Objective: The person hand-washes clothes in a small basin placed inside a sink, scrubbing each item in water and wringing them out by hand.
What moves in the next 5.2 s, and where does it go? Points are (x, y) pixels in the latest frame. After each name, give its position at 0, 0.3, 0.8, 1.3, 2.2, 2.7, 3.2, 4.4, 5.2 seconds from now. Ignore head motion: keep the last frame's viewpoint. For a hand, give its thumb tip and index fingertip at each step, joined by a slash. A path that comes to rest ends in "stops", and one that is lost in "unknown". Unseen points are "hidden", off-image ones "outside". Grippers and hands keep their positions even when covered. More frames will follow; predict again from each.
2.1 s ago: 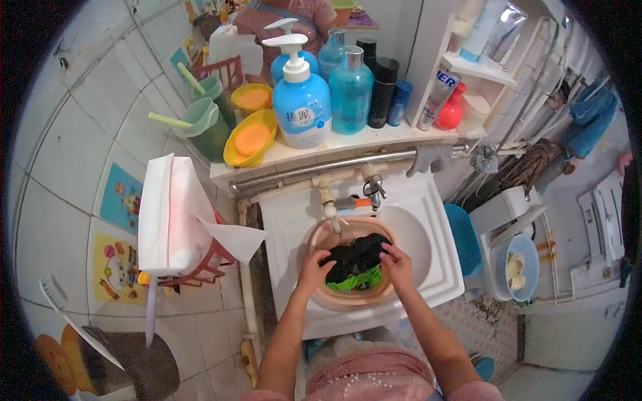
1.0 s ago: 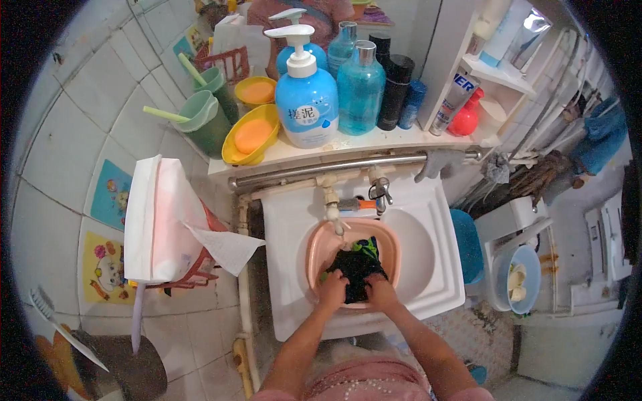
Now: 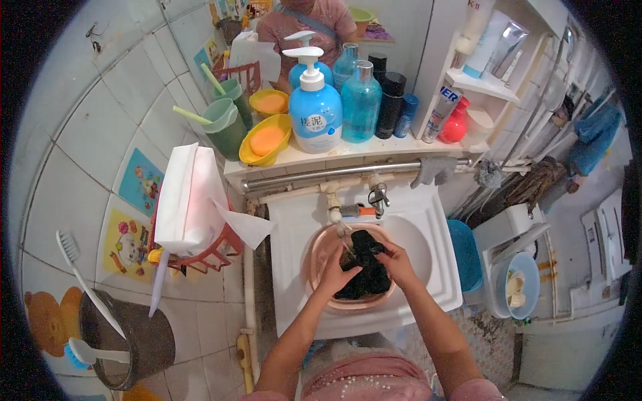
left hand: (355, 265)/(343, 245) (345, 277)/(343, 260) (351, 278)/(348, 269) (352, 283)/(348, 274) (333, 261)/(325, 253) (350, 284)/(347, 266) (350, 279)/(349, 261) (337, 242)/(335, 212) (341, 277)/(345, 265)
right hand: (377, 257)/(373, 245) (388, 268)/(380, 253) (383, 278)/(381, 261) (377, 276)/(377, 265) (386, 261)/(392, 240) (359, 283)/(358, 265) (360, 279)/(360, 259) (349, 226)/(341, 211) (374, 272)/(372, 262)

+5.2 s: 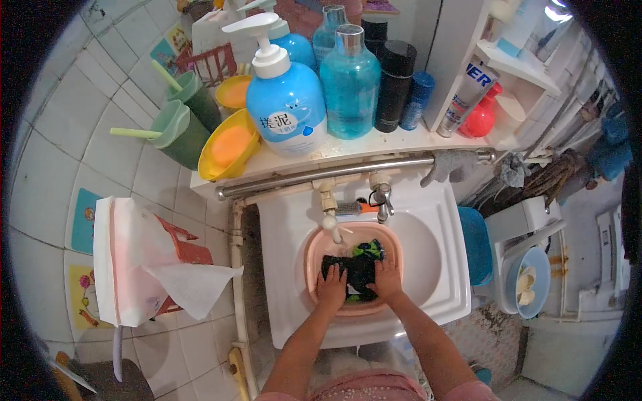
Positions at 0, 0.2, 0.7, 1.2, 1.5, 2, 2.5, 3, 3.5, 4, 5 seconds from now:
black underwear: (354, 274) (357, 276) (362, 293) (359, 290) (356, 275) (355, 265) (356, 283) (361, 289) (360, 291) (355, 276) (357, 284)
left hand: (340, 283)/(344, 268) (340, 283)/(343, 269) (336, 280)/(345, 270) (330, 272)/(326, 266) (351, 286)/(353, 267) (353, 277)/(353, 258) (342, 281)/(357, 264) (337, 273)/(333, 266) (339, 279)/(335, 269) (351, 297)/(349, 275) (338, 262)/(346, 240)
right hand: (376, 276)/(375, 264) (379, 282)/(378, 275) (387, 291)/(381, 282) (391, 278)/(384, 267) (365, 287)/(360, 269) (365, 275)/(363, 259) (378, 288)/(371, 281) (396, 281)/(394, 270) (399, 281)/(393, 265) (363, 298)/(360, 276) (383, 282)/(380, 274)

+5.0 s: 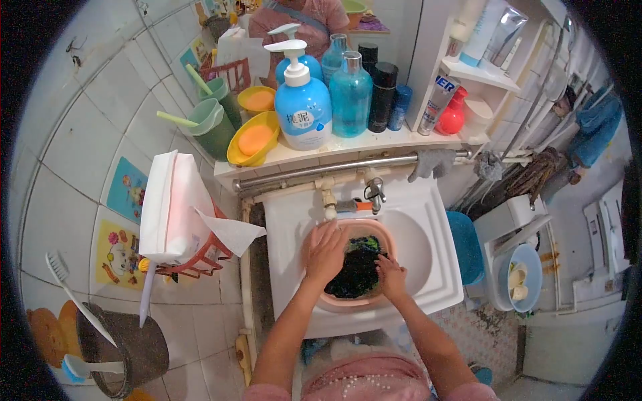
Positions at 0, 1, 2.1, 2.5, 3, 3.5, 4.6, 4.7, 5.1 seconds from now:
black underwear: (356, 273) (359, 263) (351, 271) (370, 252) (374, 246) (372, 265) (369, 271) (366, 268) (361, 268)
left hand: (340, 247)/(346, 226) (339, 263)/(334, 257) (344, 280)/(349, 271) (368, 248)/(368, 234) (367, 276)/(349, 242) (368, 268)/(366, 247) (372, 276)/(370, 257) (366, 274)/(365, 260) (361, 273)/(365, 264)
right hand: (379, 269)/(377, 263) (390, 250)/(389, 244) (370, 278)/(372, 266) (370, 261)/(375, 236) (388, 249)/(389, 235) (382, 281)/(406, 247) (381, 262)/(373, 247) (383, 268)/(376, 252) (372, 285)/(374, 278)

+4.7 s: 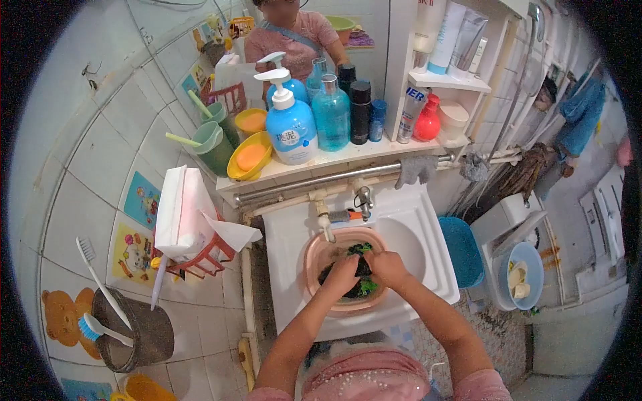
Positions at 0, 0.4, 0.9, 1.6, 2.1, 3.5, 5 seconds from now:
black underwear: (358, 271) (354, 271) (355, 251) (363, 252) (348, 244) (403, 271) (444, 279)
left hand: (359, 276)/(357, 263) (355, 276)/(357, 267) (357, 247)/(350, 240) (365, 256)/(361, 243) (353, 244)/(350, 239) (408, 282)/(410, 261) (411, 272)/(409, 252)
right hand: (374, 269)/(367, 255) (365, 286)/(367, 281) (357, 290)/(369, 256) (363, 279)/(358, 263) (361, 269)/(372, 242) (420, 261)/(420, 259) (435, 258)/(462, 251)

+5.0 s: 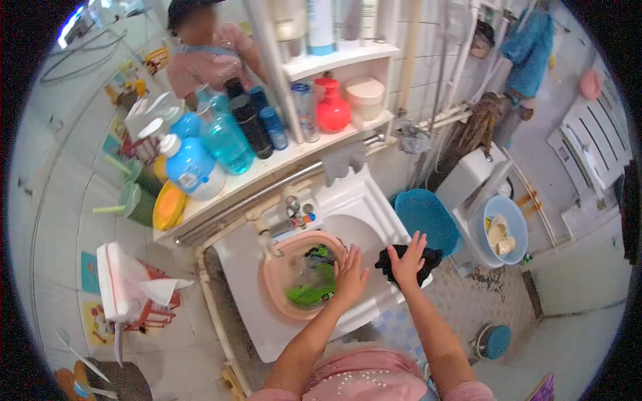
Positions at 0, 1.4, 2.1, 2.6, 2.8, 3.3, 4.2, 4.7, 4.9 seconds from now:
small pale pink garment: hidden (290, 277) (302, 280) (310, 281) (312, 282) (304, 276) (312, 277) stops
left hand: (367, 269)/(359, 248) (289, 276)/(291, 261) (284, 280)/(283, 275) (314, 294)/(308, 284) (311, 296)/(305, 288) (302, 281)/(299, 274) (301, 269)/(308, 268) (316, 281)/(310, 265) (316, 283)/(305, 263)
right hand: (388, 249)/(418, 233) (309, 274)/(301, 261) (320, 269)/(319, 265) (321, 300)/(321, 286) (326, 293)/(329, 286) (306, 266)/(299, 265) (312, 278)/(312, 275) (325, 269)/(322, 266) (320, 268)/(317, 265)

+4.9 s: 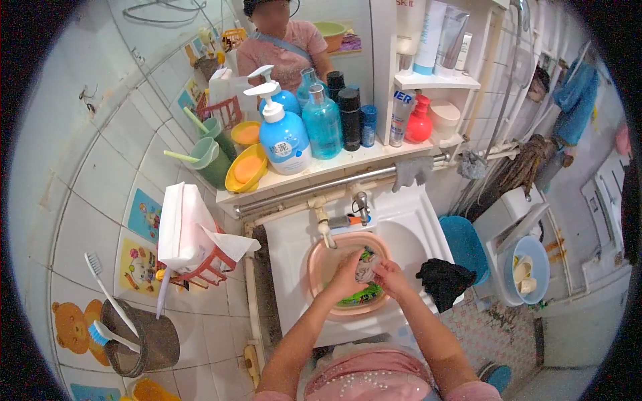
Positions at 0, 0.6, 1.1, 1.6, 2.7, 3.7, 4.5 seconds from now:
small pale pink garment: (365, 271) (363, 260) (362, 267) (362, 272) (452, 270) (461, 279) (452, 277)
green and navy underwear: (361, 293) (361, 293) (361, 293) (361, 293) (361, 293) (361, 293) (363, 274)
left hand: (368, 277)/(363, 255) (368, 278)/(372, 266) (356, 265)/(355, 264) (354, 268)/(353, 266) (445, 270)/(443, 267) (414, 261)/(403, 247) (349, 294)/(348, 289)
right hand: (373, 264)/(370, 261) (369, 272)/(357, 257) (368, 270)/(369, 264) (355, 285)/(353, 275) (463, 272)/(467, 264) (442, 262)/(461, 245) (373, 298)/(379, 280)

